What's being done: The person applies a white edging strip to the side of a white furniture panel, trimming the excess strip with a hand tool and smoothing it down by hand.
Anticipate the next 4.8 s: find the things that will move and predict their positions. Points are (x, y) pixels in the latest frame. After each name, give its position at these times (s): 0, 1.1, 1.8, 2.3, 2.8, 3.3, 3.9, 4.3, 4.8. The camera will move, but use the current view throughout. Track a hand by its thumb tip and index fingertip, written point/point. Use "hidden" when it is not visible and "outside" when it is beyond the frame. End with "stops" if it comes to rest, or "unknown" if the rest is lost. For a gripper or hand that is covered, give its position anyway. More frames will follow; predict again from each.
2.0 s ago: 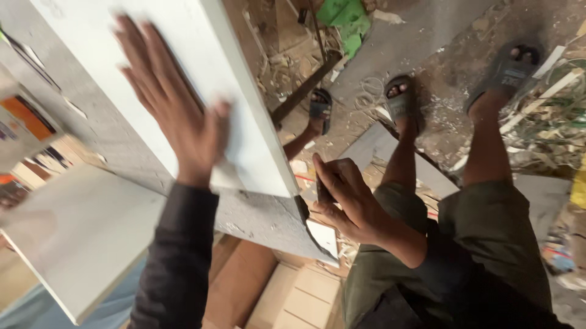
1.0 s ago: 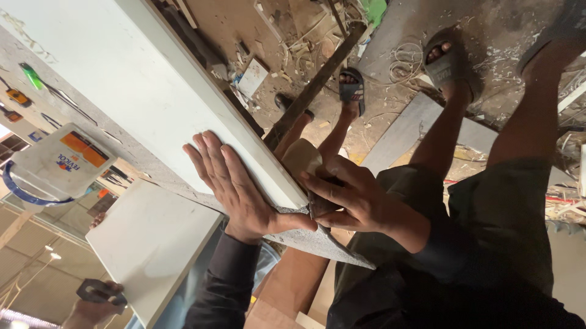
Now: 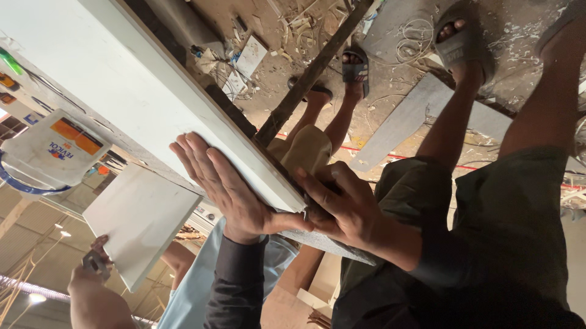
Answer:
flat metal trimming blade: (316, 209) (316, 208) (317, 214) (319, 209) (316, 211) (313, 211) (295, 198) (279, 181) (245, 153)
thin white edging offcut: hidden hidden hidden hidden hidden (303, 206) (300, 201) (294, 188) (277, 156)
left hand: (308, 233)/(213, 149) (308, 225)/(213, 150) (303, 230)/(212, 153) (302, 245)/(211, 150) (307, 242)/(215, 153) (303, 230)/(216, 154) (282, 209)/(212, 151) stops
right hand: (299, 223)/(298, 174) (299, 220)/(299, 169) (304, 236)/(313, 171) (316, 225)/(320, 174) (311, 227)/(313, 176) (306, 228)/(303, 174) (289, 211)/(292, 157) (274, 199)/(275, 143) (241, 173)/(235, 107)

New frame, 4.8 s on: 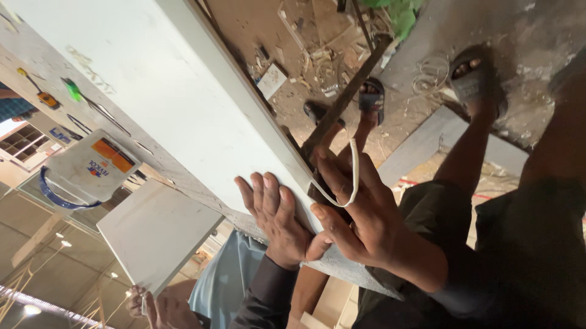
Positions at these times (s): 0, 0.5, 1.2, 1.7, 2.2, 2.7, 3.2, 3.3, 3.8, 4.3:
flat metal trimming blade: (321, 192) (277, 139) outside outside hidden hidden hidden hidden hidden hidden
thin white edging offcut: (351, 196) (341, 113) outside outside hidden hidden hidden hidden hidden hidden
left hand: (334, 236)/(283, 186) (335, 237)/(282, 189) (331, 240)/(284, 187) (330, 244)/(287, 190) (318, 209)/(311, 195) (312, 187)/(301, 172) (289, 160)/(266, 141) (280, 150)/(253, 128) (180, 73)/(108, 37) unknown
right hand: (313, 208)/(318, 154) (270, 155)/(272, 86) (152, 8)/outside outside unknown

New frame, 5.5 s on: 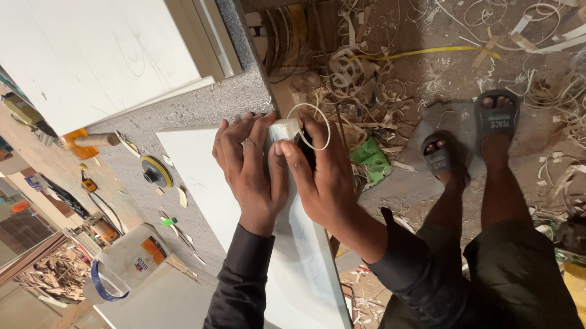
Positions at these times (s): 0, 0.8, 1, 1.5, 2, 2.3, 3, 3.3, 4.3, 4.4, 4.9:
flat metal trimming blade: (305, 151) (317, 153) (312, 145) (313, 145) (309, 141) (307, 136) (327, 89) (313, 142) (311, 129) (313, 132) (303, 103)
right hand: (287, 148)/(304, 108) (299, 162)/(314, 122) (294, 158)/(312, 110) (293, 160)/(310, 114) (286, 149)/(308, 111) (287, 145)/(311, 101) (301, 97)/(320, 57) (291, 156)/(313, 112) (288, 143)/(309, 100) (288, 143)/(311, 100) (276, 125)/(292, 78)

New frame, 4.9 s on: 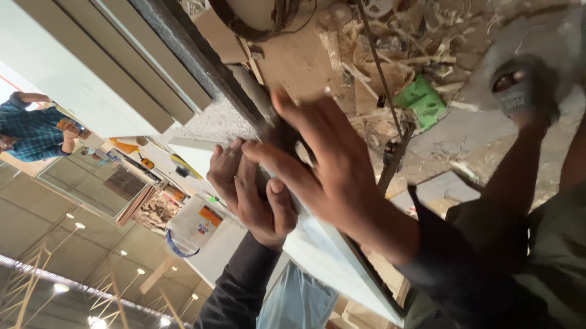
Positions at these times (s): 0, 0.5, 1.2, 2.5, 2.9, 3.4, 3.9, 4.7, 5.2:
flat metal trimming blade: (288, 139) (306, 179) (304, 175) (303, 179) (297, 174) (299, 172) (296, 160) (303, 174) (291, 160)
right hand: (262, 167)/(266, 116) (283, 200)/(301, 139) (278, 195)/(297, 134) (279, 204)/(298, 146) (272, 193)/(289, 130) (273, 194)/(292, 131) (269, 183)/(289, 116) (274, 193)/(296, 134) (264, 184)/(289, 113)

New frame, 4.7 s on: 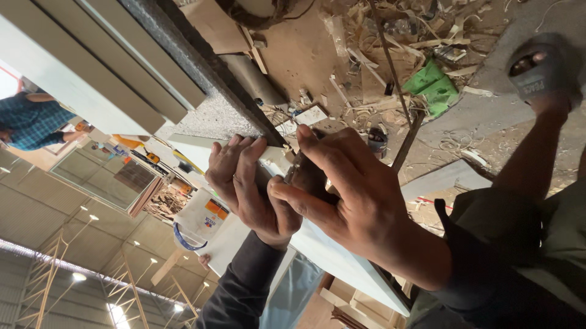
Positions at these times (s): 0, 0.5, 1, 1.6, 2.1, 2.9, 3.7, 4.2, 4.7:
flat metal trimming blade: (308, 175) (295, 161) (303, 173) (303, 174) (292, 146) outside (296, 197) (351, 247) (383, 276)
left hand: (279, 176)/(257, 141) (277, 179)/(258, 141) (281, 179)/(258, 143) (277, 182)/(257, 143) (273, 181)/(255, 141) (254, 152)/(257, 158) (359, 295)/(325, 273) (368, 289)/(333, 265) (367, 285)/(334, 262)
right hand: (277, 196)/(300, 132) (266, 187)/(292, 109) (275, 197)/(298, 130) (271, 196)/(294, 122) (267, 173)/(285, 102) outside (263, 194)/(230, 171) unknown

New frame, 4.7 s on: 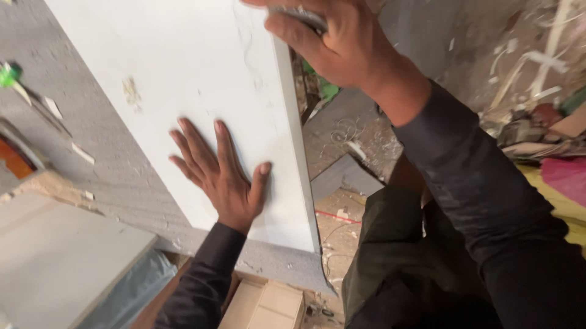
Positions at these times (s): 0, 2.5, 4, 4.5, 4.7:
flat metal trimming blade: (305, 17) hidden hidden (352, 239) (356, 233)
left hand: (266, 162)/(216, 122) (270, 164)/(232, 129) (263, 167)/(230, 137) (265, 163)/(235, 139) (261, 164)/(233, 143)

